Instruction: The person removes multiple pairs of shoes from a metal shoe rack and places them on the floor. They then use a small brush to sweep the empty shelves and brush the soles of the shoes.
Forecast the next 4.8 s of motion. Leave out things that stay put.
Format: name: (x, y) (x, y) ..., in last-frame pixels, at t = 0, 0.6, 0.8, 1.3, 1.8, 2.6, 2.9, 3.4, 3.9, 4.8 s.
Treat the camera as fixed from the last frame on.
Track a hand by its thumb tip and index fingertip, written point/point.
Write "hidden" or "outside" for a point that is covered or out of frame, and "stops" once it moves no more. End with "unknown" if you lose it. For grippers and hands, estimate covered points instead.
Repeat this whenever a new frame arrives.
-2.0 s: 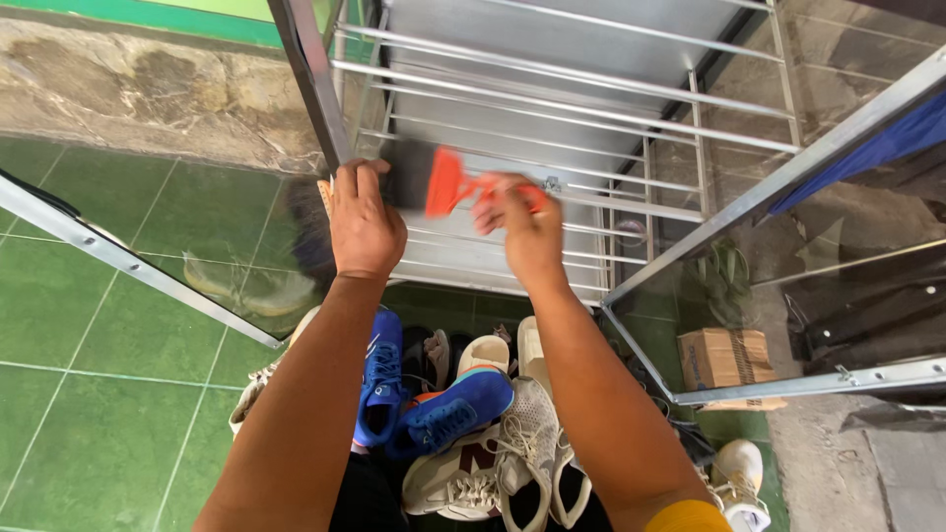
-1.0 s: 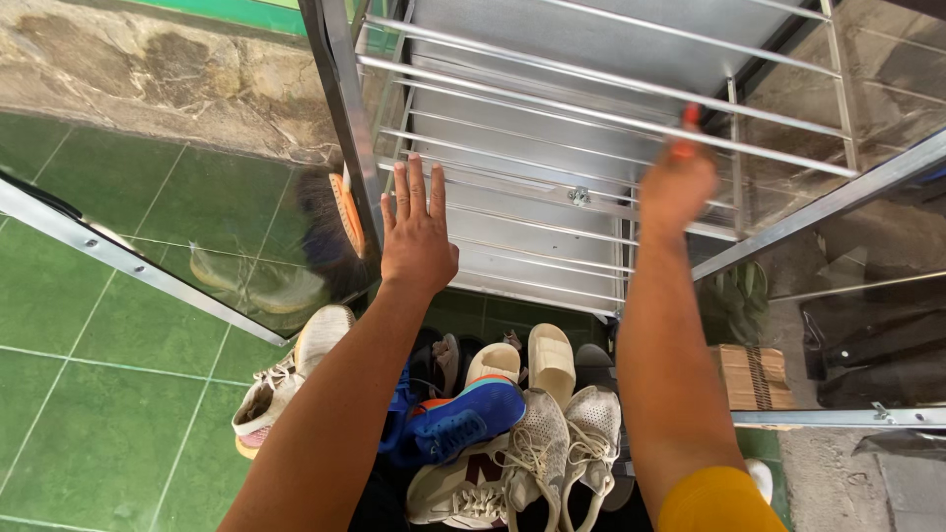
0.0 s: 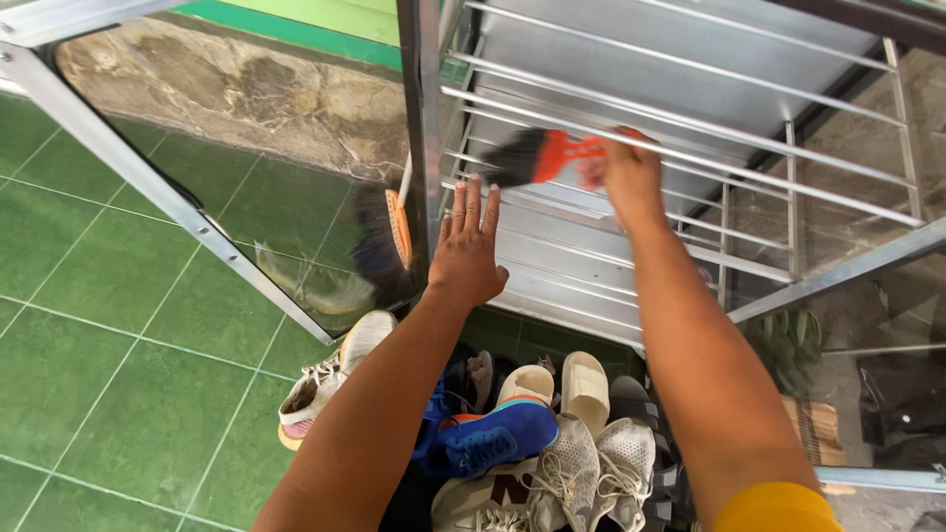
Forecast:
small orange brush with black bristles: (551, 155) (794, 138) (753, 185) (727, 324) (552, 303) (700, 270) (684, 194) (516, 156) (511, 209) (676, 227)
left hand: (500, 268)/(490, 185) (503, 272)/(491, 186) (501, 263)/(494, 186) (476, 300)/(490, 240) (460, 293)/(468, 240) (465, 299)/(480, 248) (470, 297)/(484, 250) (489, 302)/(493, 288) (479, 303)/(477, 295) (462, 296)/(479, 246)
right hand: (611, 131)/(592, 140) (773, 183)/(787, 149) (757, 203)/(757, 186) (719, 358)/(724, 344) (590, 314)/(584, 310) (683, 285)/(698, 270) (665, 209)/(664, 205) (527, 176)/(524, 175) (540, 223)/(535, 223) (674, 251)/(673, 244)

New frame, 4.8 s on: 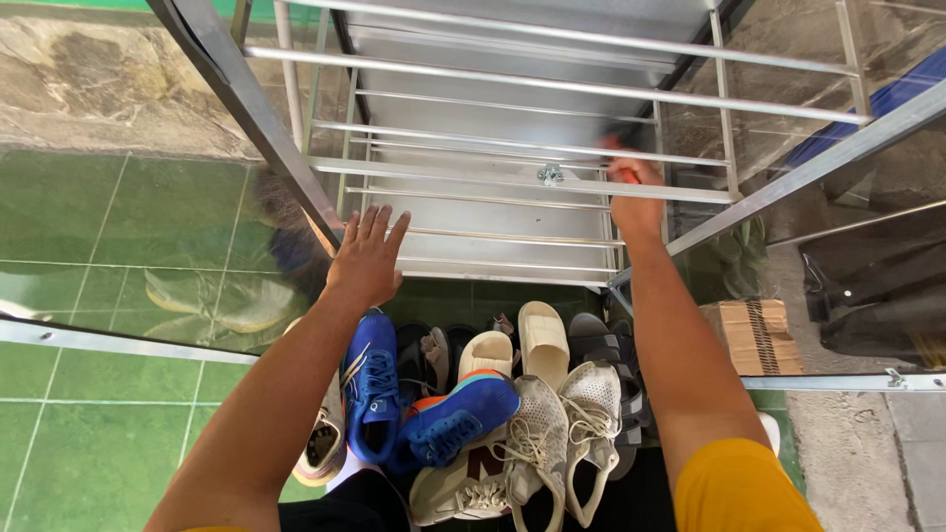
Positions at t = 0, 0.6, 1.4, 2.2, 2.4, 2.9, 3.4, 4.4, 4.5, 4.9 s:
small orange brush with black bristles: (613, 148) (552, 323) (503, 285) (581, 224) (561, 172) (423, 278) (546, 296) (569, 288) (595, 286) (503, 272)
left hand: (397, 273)/(402, 214) (445, 249)/(443, 192) (450, 249)/(441, 197) (392, 247)/(393, 192) (390, 251)/(391, 195) (400, 245)/(390, 193) (396, 257)/(390, 190) (398, 263)/(390, 193) stops
right hand: (614, 174)/(613, 168) (591, 336)/(579, 334) (527, 329)/(516, 303) (560, 237)/(571, 217) (546, 197)/(553, 172) (421, 280)/(408, 274) (575, 324)/(571, 321) (563, 326)/(567, 299) (572, 318)/(583, 286) (506, 297)/(508, 274)

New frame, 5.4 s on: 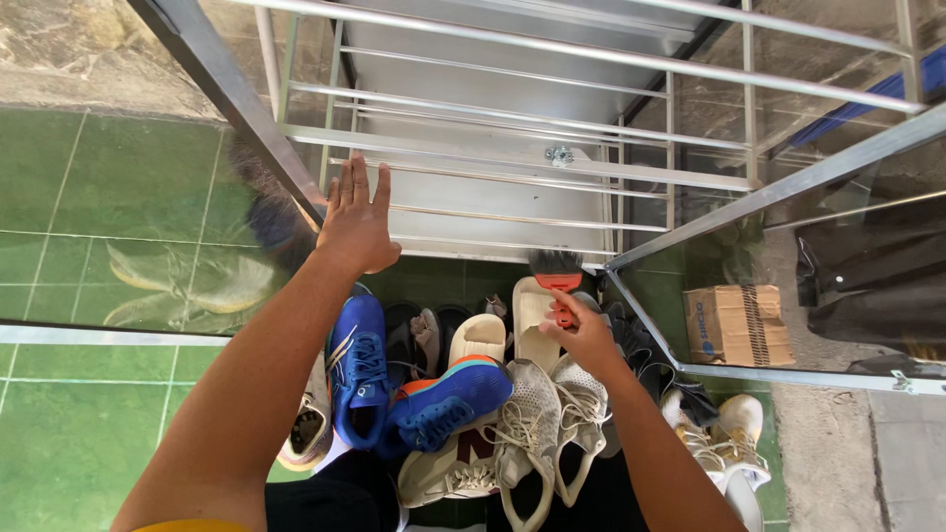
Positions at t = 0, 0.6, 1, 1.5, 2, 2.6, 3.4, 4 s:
small orange brush with black bristles: (559, 281) (585, 235) (484, 235) (549, 260) (575, 206) (412, 268) (574, 265) (469, 261)
right hand: (550, 318)/(555, 289) (570, 267)/(589, 257) (497, 270)/(499, 255) (560, 292)/(568, 275) (561, 239)/(583, 233) (436, 279)/(437, 279) (586, 269)/(597, 271) (487, 260)/(490, 257)

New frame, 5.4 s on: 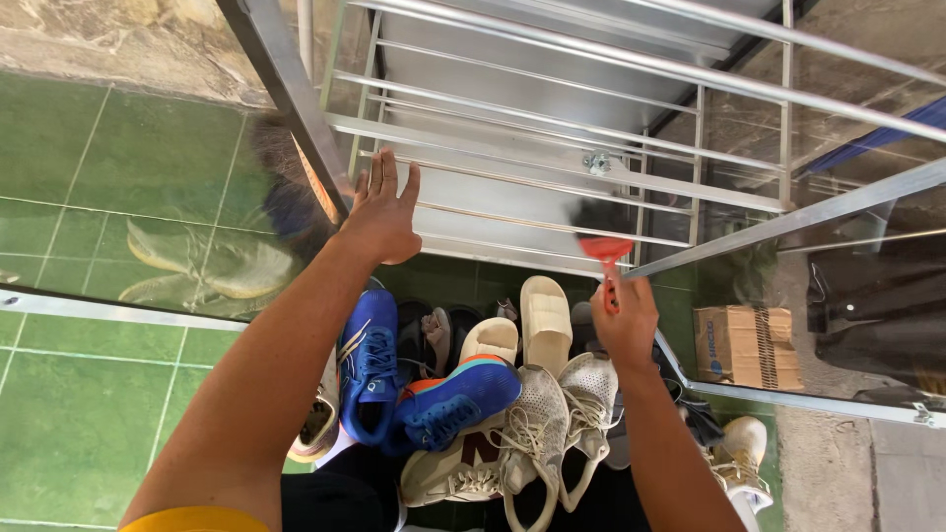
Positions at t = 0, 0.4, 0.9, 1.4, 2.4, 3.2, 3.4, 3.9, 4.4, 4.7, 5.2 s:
small orange brush with black bristles: (605, 247) (613, 160) (499, 134) (473, 143) (517, 212) (484, 192) (556, 210) (602, 221) (600, 293) (592, 271) (524, 258)
left hand: (405, 236)/(408, 162) (412, 238)/(408, 161) (404, 231)/(406, 161) (408, 236)/(406, 164) (386, 206)/(396, 198) (390, 206)/(400, 189) (395, 205)/(404, 189) (395, 205)/(399, 187) (393, 202)/(398, 184) (396, 204)/(401, 184) (399, 208)/(402, 186)
right hand: (598, 287)/(603, 266) (599, 177)/(603, 174) (529, 140)/(525, 146) (467, 159)/(471, 155) (529, 235)/(529, 227) (522, 206)/(519, 206) (570, 239)/(571, 228) (623, 222)/(627, 228) (617, 315)/(618, 305) (603, 286)/(604, 281) (516, 282)/(520, 267)

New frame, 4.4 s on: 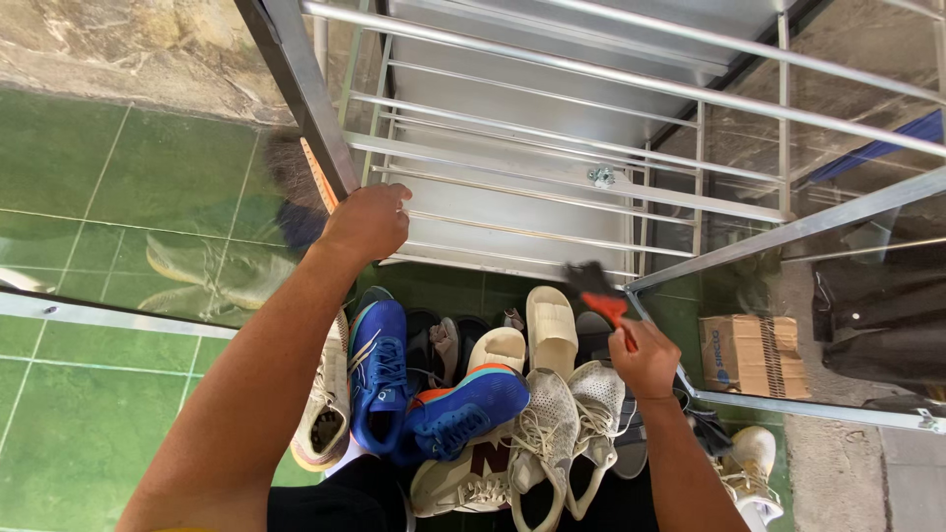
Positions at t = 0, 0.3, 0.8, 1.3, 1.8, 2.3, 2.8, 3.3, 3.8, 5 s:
small orange brush with black bristles: (603, 304) (595, 283) (527, 268) (429, 264) (425, 283) (430, 243) (397, 254) (465, 307) (629, 266) (677, 373)
left hand: (401, 213)/(406, 195) (403, 215)/(408, 196) (406, 218)/(409, 197) (402, 218)/(407, 195) (405, 214)/(409, 191) (415, 208)/(419, 187) (405, 210)/(404, 190) (417, 163)/(429, 127) (437, 251)/(429, 179) (523, 367)/(507, 341)
right hand: (620, 327)/(621, 317) (606, 298)/(607, 292) (519, 292)/(523, 277) (449, 267)/(456, 265) (444, 283)/(448, 280) (441, 267)/(440, 259) (435, 279)/(417, 254) (487, 290)/(475, 281) (695, 309)/(689, 289) (715, 368)/(703, 367)

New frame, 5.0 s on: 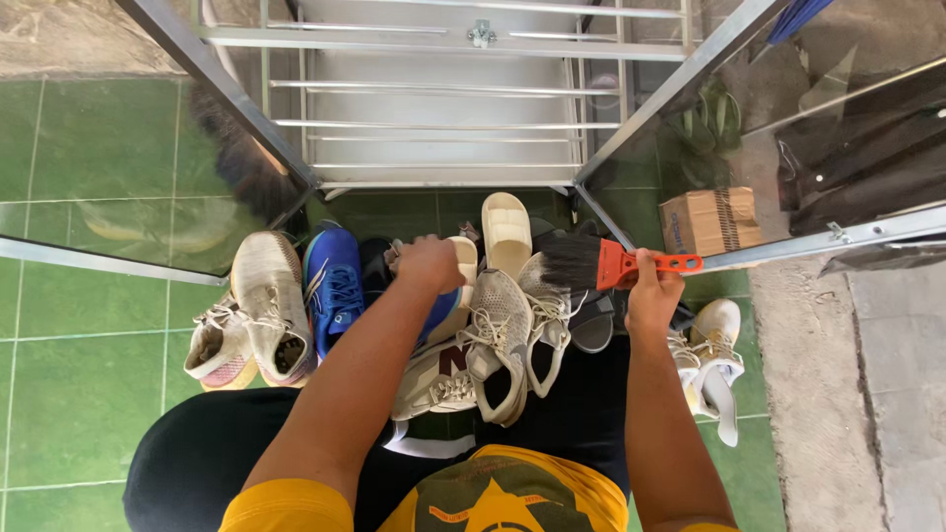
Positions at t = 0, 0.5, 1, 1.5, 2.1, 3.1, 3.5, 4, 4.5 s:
small orange brush with black bristles: (612, 265) (619, 269) (590, 261) (626, 193) (545, 218) (569, 201) (474, 196) (491, 171) (503, 213)
beige knit sneaker: (497, 343) (507, 343) (493, 262) (468, 184) (466, 168) (373, 195) (393, 256) (389, 210) (354, 183)
left hand: (468, 284)/(451, 262) (498, 286)/(497, 271) (497, 205)/(495, 199) (436, 129)/(441, 112) (401, 138)/(413, 133) (319, 95)/(380, 100) (354, 106)/(422, 122) (388, 120)/(412, 136) (283, 118)/(333, 118)
right hand: (646, 253)/(636, 255) (663, 251)/(639, 258) (608, 251)/(609, 242) (612, 192)/(621, 167) (563, 225)/(572, 205) (574, 194)/(569, 175) (488, 193)/(477, 171) (502, 178)/(499, 165) (506, 212)/(505, 200)

